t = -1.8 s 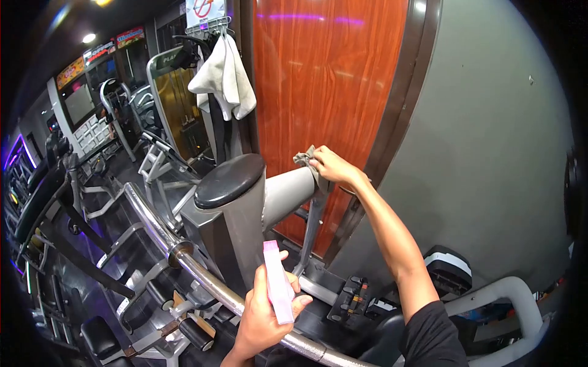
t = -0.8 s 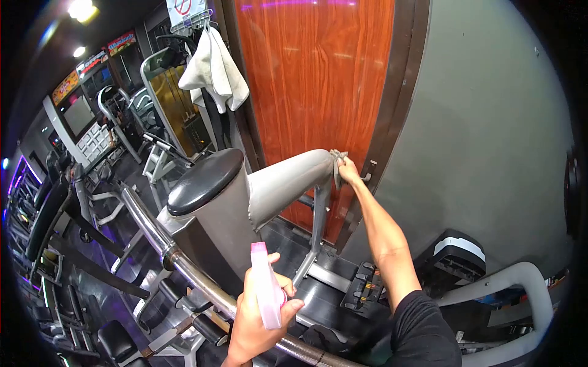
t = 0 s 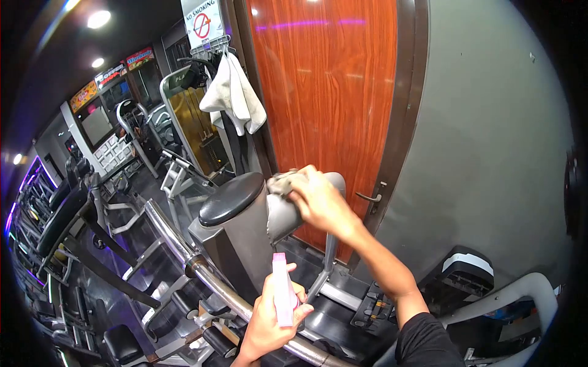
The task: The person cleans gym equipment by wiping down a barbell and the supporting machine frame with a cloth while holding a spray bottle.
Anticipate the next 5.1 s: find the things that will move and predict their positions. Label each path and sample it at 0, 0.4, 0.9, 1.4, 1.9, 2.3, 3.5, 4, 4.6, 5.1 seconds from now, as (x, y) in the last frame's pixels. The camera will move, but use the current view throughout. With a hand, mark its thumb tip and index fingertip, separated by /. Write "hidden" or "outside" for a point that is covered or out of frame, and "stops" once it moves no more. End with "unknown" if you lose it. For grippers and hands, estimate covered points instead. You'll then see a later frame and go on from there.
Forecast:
pink spray bottle: (285, 292) (284, 291) (278, 290) (276, 290) (267, 293) (263, 296) (263, 296) (261, 295) (261, 296) (266, 298)
gray cleaning cloth: (282, 183) (311, 182) (309, 185) (321, 181) (285, 213) (277, 233) (306, 221) (311, 224) (286, 248) (283, 239)
left hand: (316, 304)/(291, 264) (312, 303)/(289, 264) (306, 297)/(283, 262) (305, 295)/(281, 260) (298, 297)/(271, 262) (292, 296)/(261, 262) (290, 292)/(261, 260) (291, 294)/(260, 262) stops
right hand: (293, 193)/(293, 186) (317, 190)/(313, 180) (313, 194)/(309, 182) (328, 187)/(325, 179) (291, 227)/(289, 201) (280, 246)/(272, 225) (299, 226)/(307, 207) (300, 232)/(311, 217) (284, 255)/(284, 242) (277, 252)/(272, 243)

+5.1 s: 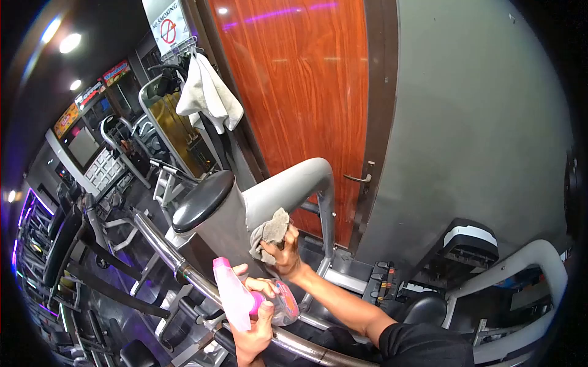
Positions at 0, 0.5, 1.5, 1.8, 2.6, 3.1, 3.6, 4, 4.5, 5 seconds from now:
gray cleaning cloth: (269, 234) (284, 227) (303, 217) (281, 244) (305, 172) (288, 168) (257, 189) (285, 166) (329, 166) (315, 187)
right hand: (266, 248)/(257, 240) (290, 216)/(284, 211) (309, 204)/(300, 202) (290, 231)/(279, 231) (303, 187)/(304, 169) (294, 181)/(292, 169) (266, 200)/(260, 183) (289, 172)/(290, 168) (326, 165)/(330, 165) (309, 186)/(311, 179)

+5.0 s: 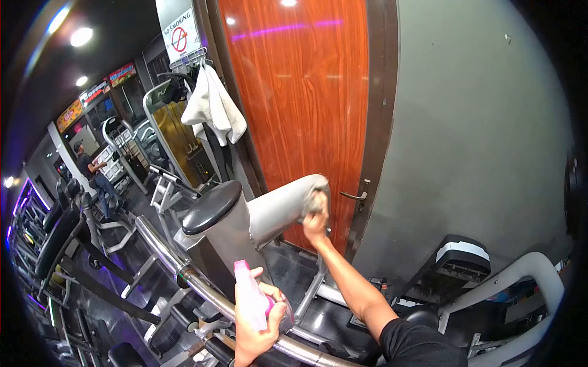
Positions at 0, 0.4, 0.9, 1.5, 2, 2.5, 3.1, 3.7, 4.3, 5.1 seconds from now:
pink spray bottle: (258, 299) (264, 299) (267, 299) (261, 297) (258, 296) (256, 294) (273, 301) (265, 301) stops
gray cleaning cloth: (313, 202) (287, 221) (328, 201) (280, 249) (267, 217) (257, 201) (300, 174) (334, 194) (320, 175) (316, 213)
left hand: (284, 299)/(254, 265) (292, 301)/(265, 269) (294, 301)/(268, 266) (285, 294)/(258, 264) (283, 293)/(257, 265) (282, 294)/(257, 264) (296, 312)/(278, 276) (295, 314)/(265, 272) (292, 311)/(261, 271) (291, 304)/(260, 269)
right hand: (307, 201)/(310, 194) (281, 232)/(280, 218) (326, 198)/(329, 197) (286, 237)/(275, 234) (271, 234)/(269, 211) (254, 203)/(247, 185) (300, 166)/(296, 163) (331, 184)/(335, 186) (316, 183)/(323, 176) (324, 205)/(322, 204)

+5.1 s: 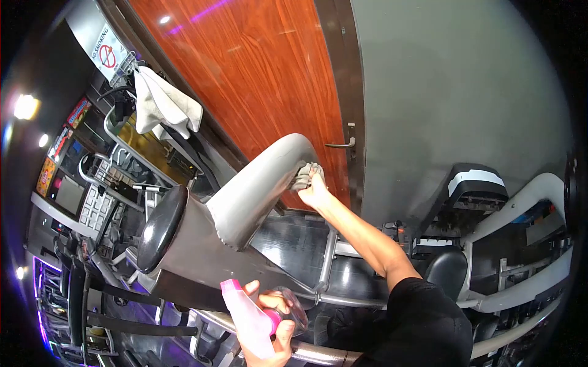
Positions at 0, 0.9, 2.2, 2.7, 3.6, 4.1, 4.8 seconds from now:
pink spray bottle: (259, 317) (262, 318) (269, 318) (268, 318) (256, 312) (262, 307) (276, 307)
gray cleaning cloth: (305, 176) (315, 169) (315, 145) (304, 183) (283, 230) (233, 193) (322, 191)
left hand: (291, 317)/(244, 280) (294, 320)/(242, 281) (313, 319)/(255, 273) (307, 314)/(248, 274) (286, 313)/(240, 278) (290, 313)/(247, 277) (302, 321)/(254, 279)
right hand: (311, 164)/(308, 165) (317, 160)/(319, 164) (309, 135)/(307, 129) (310, 176)/(304, 173) (294, 212)/(282, 207) (231, 206)/(221, 190) (304, 182)/(303, 186)

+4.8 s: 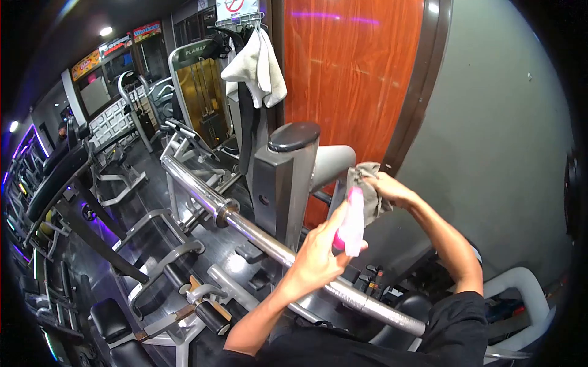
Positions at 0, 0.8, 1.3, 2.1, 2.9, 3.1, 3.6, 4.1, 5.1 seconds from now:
pink spray bottle: (350, 225) (249, 335) (262, 334) (204, 346) (264, 358) (263, 360) (268, 351) (297, 343) (231, 314)
gray cleaning cloth: (369, 188) (325, 299) (423, 338) (280, 282) (419, 365) (377, 320) (313, 290) (424, 359) (366, 326)
left hand: (361, 243)/(348, 197) (285, 365)/(279, 315) (275, 351)/(272, 341) (216, 359)/(216, 353) outside/(285, 348) outside/(284, 342) (283, 360)/(287, 347) (304, 360)/(308, 350) (242, 326)/(252, 302)
right hand: (363, 175)/(357, 181) (355, 305)/(323, 292) (433, 352)/(429, 326) (308, 288)/(292, 278) (394, 361)/(426, 360) (362, 324)/(369, 315) (309, 317)/(302, 304) (414, 363)/(426, 361) (380, 336)/(378, 320)

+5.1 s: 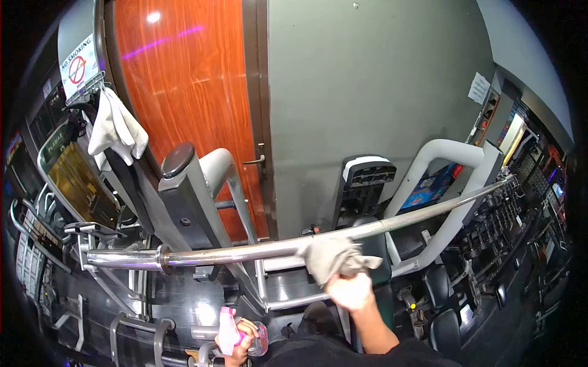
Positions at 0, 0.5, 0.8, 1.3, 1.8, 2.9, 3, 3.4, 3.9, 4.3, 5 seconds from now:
pink spray bottle: (236, 333) (255, 328) (245, 345) (254, 343) (262, 340) (281, 325) (278, 329) (263, 329) (259, 311) (253, 319) (270, 311)
gray cleaning cloth: (333, 258) (354, 235) (256, 261) (385, 209) (351, 209) (303, 225) (264, 232) (289, 231) (382, 235) (306, 283) (208, 207)
left hand: (252, 334)/(240, 312) (272, 329)/(260, 304) (264, 345)/(244, 314) unknown
right hand: (350, 256)/(337, 247) (351, 249)/(355, 232) (251, 285)/(238, 272) (387, 219)/(388, 201) (352, 211)/(357, 207) (295, 227)/(306, 218) (253, 231)/(262, 225) (290, 241)/(275, 237) (391, 241)/(385, 225) (319, 264)/(303, 266) (207, 231)/(201, 209)

